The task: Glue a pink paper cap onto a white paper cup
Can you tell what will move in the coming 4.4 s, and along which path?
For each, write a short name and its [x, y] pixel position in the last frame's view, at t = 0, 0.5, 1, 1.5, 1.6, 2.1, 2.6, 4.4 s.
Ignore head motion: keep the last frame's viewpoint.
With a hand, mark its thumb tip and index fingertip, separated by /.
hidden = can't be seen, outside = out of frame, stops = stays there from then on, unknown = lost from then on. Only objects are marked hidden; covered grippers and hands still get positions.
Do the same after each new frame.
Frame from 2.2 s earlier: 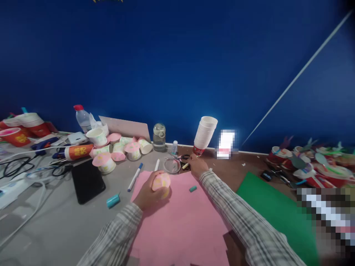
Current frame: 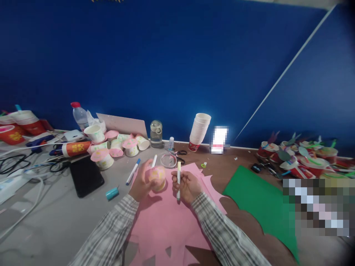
white marker with green end: [179, 183] [168, 206] [170, 205] [163, 202] [169, 208] [165, 215] [159, 224] [172, 194]
pale yellow marker cap: [179, 166] [158, 190] [159, 189] [156, 189] [158, 192] [152, 189] [117, 162] hidden
left hand: [157, 179]/[151, 161] [164, 195]/[171, 190] [163, 193]/[168, 196] [159, 194]/[163, 199] [159, 197]/[163, 201] [153, 195]/[157, 203] [117, 163]/[127, 172] [159, 189]/[154, 168]
right hand: [182, 171]/[176, 173] [164, 203]/[160, 208] [168, 200]/[161, 211] [167, 200]/[159, 212] [168, 203]/[161, 216] [160, 201]/[154, 218] [170, 210]/[162, 225] [172, 188]/[169, 181]

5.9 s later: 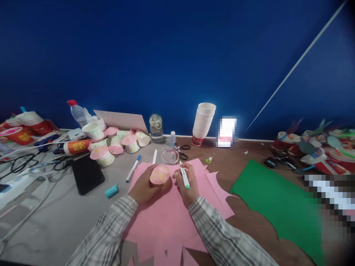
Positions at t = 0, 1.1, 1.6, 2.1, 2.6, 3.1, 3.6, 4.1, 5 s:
pink paper cap with yellow dots: [160, 174] [162, 175] [162, 175] [162, 175] [162, 175] [161, 172] [162, 172] [147, 163] [164, 177]
white marker with green end: [185, 177] [183, 177] [183, 178] [183, 178] [185, 175] [183, 177] [172, 179] [174, 181] [180, 187]
left hand: [163, 185]/[160, 165] [169, 186]/[161, 165] [168, 186]/[159, 164] [167, 186]/[158, 163] [165, 188]/[157, 163] [157, 180]/[157, 168] [157, 178]/[158, 176] [140, 164]/[140, 164] [156, 181]/[156, 174]
right hand: [176, 173]/[180, 167] [171, 175]/[177, 168] [171, 176]/[177, 168] [171, 176]/[177, 168] [175, 173]/[179, 165] [172, 179]/[176, 165] [166, 183]/[171, 165] [163, 185]/[170, 166] [171, 179]/[171, 171]

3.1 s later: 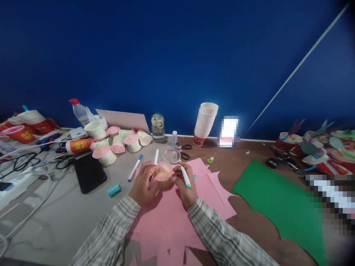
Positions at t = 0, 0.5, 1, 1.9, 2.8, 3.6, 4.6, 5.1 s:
pink paper cap with yellow dots: [163, 171] [165, 171] [149, 163] [167, 177] [162, 178] [161, 174] [165, 175] hidden
white marker with green end: [185, 176] [175, 179] [176, 180] [183, 186] [183, 190] [181, 187] [187, 184] [189, 172]
left hand: [159, 179]/[160, 167] [159, 177]/[161, 175] [143, 163]/[143, 164] [159, 180]/[158, 173] [156, 176]/[159, 174] [152, 176]/[158, 168] [157, 178]/[160, 167] unknown
right hand: [174, 178]/[179, 164] [169, 182]/[173, 164] [166, 184]/[172, 166] [174, 178]/[174, 170] [170, 185]/[173, 174] [171, 183]/[172, 172] [180, 175]/[177, 169] [179, 172]/[181, 162]

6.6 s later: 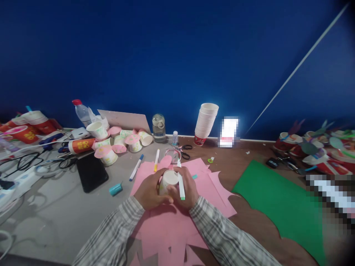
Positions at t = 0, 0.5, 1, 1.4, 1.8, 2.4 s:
white marker with green end: [181, 184] [187, 179] [191, 183] [182, 192] [173, 207] [164, 201]
right hand: [170, 185]/[173, 169] [179, 177]/[180, 167] [184, 182]/[181, 171] [172, 190]/[172, 178] [161, 212]/[156, 194] [160, 198]/[151, 196]

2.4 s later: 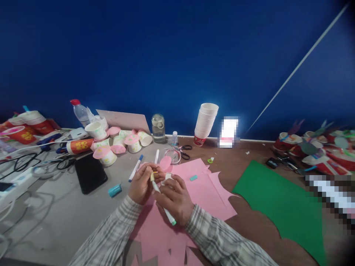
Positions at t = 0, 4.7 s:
blue glue stick: [174, 138] [186, 171]
right hand: [160, 199]/[150, 198] [192, 169]/[189, 166]

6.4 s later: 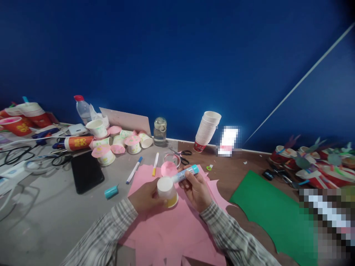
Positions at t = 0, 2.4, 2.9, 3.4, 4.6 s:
white paper cup: [167, 191] [164, 179] [161, 179] hidden [166, 198]
blue glue stick: [185, 174] [192, 174] [167, 201] [166, 200] [182, 174]
left hand: [166, 201]/[168, 187] [167, 188]/[164, 171] [164, 185]/[161, 175] unknown
right hand: [187, 172]/[186, 169] [187, 178]/[188, 171] [167, 209]/[163, 198] [167, 206]/[161, 196] [184, 176]/[182, 170]

